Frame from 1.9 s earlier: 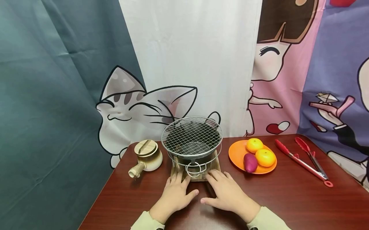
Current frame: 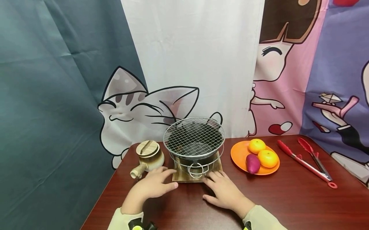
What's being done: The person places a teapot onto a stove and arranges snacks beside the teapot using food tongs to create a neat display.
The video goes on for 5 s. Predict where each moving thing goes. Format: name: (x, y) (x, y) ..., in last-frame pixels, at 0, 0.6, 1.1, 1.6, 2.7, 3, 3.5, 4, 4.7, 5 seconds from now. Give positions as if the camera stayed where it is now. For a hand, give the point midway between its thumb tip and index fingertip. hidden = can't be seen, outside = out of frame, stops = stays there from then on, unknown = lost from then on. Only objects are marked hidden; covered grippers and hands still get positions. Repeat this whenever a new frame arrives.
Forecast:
beige ceramic teapot with side handle: (150, 157) (150, 157) (150, 157) (150, 156) (150, 156) (151, 156) (150, 156) (150, 156) (152, 154) (154, 151)
left hand: (176, 180) (146, 154) (140, 158) (140, 164) (141, 169) (141, 169) (141, 169) (141, 169) (143, 166) (145, 162)

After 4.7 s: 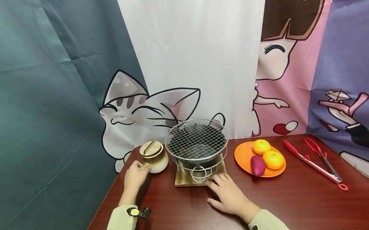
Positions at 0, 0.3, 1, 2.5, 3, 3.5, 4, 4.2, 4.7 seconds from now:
beige ceramic teapot with side handle: (154, 157) (156, 154) (157, 148) (149, 146) (149, 142) (148, 134) (152, 126) (152, 125) (153, 122)
left hand: (145, 169) (147, 166) (150, 159) (141, 158) (141, 153) (139, 144) (142, 136) (143, 134) (144, 132)

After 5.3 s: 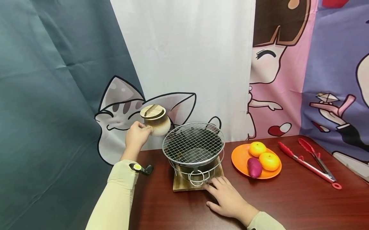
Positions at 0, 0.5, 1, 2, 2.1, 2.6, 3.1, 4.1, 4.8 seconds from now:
beige ceramic teapot with side handle: (156, 121) (164, 118) (172, 119) (181, 124) stops
left hand: (147, 129) (154, 127) (163, 127) (171, 132) (171, 132) (170, 131) (169, 130) (144, 142) (161, 170)

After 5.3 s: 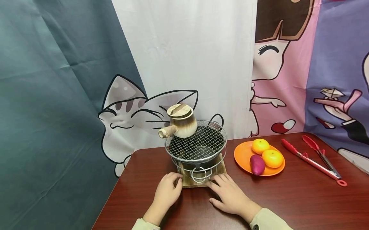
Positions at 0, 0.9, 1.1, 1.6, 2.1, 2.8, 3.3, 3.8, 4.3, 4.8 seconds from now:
left hand: (181, 180) (193, 189) stops
right hand: (207, 193) (207, 193) (207, 193) (216, 188) (253, 171) (286, 160) (313, 157) (323, 157) (326, 164) (322, 162)

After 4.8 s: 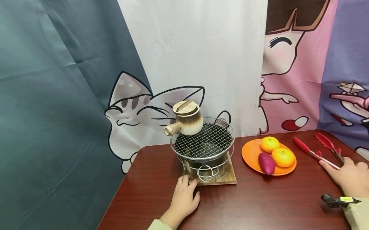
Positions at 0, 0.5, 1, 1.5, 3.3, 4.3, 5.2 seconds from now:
red and steel food tongs: (329, 158) (329, 158) (331, 158) (330, 149) (321, 164) (318, 155) (289, 145)
orange mandarin: (283, 157) (283, 157) (283, 157) (283, 157) (283, 158) (275, 147) (255, 138)
right hand: (338, 162) (336, 163) (339, 162) (335, 155) (332, 165) (325, 157) (291, 146)

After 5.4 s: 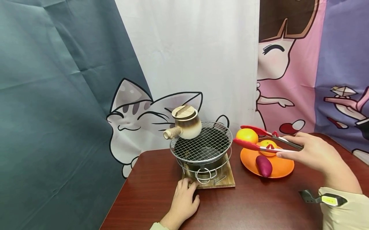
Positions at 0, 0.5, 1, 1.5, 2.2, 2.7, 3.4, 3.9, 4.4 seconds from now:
red and steel food tongs: (277, 143) (271, 139) (268, 139) (251, 133) (236, 133) (233, 135) stops
orange mandarin: (247, 137) (243, 133) (240, 131) (227, 125) (217, 124) (214, 126) stops
right hand: (281, 146) (277, 142) (272, 143) (254, 138) (239, 137) (235, 138) (237, 139) stops

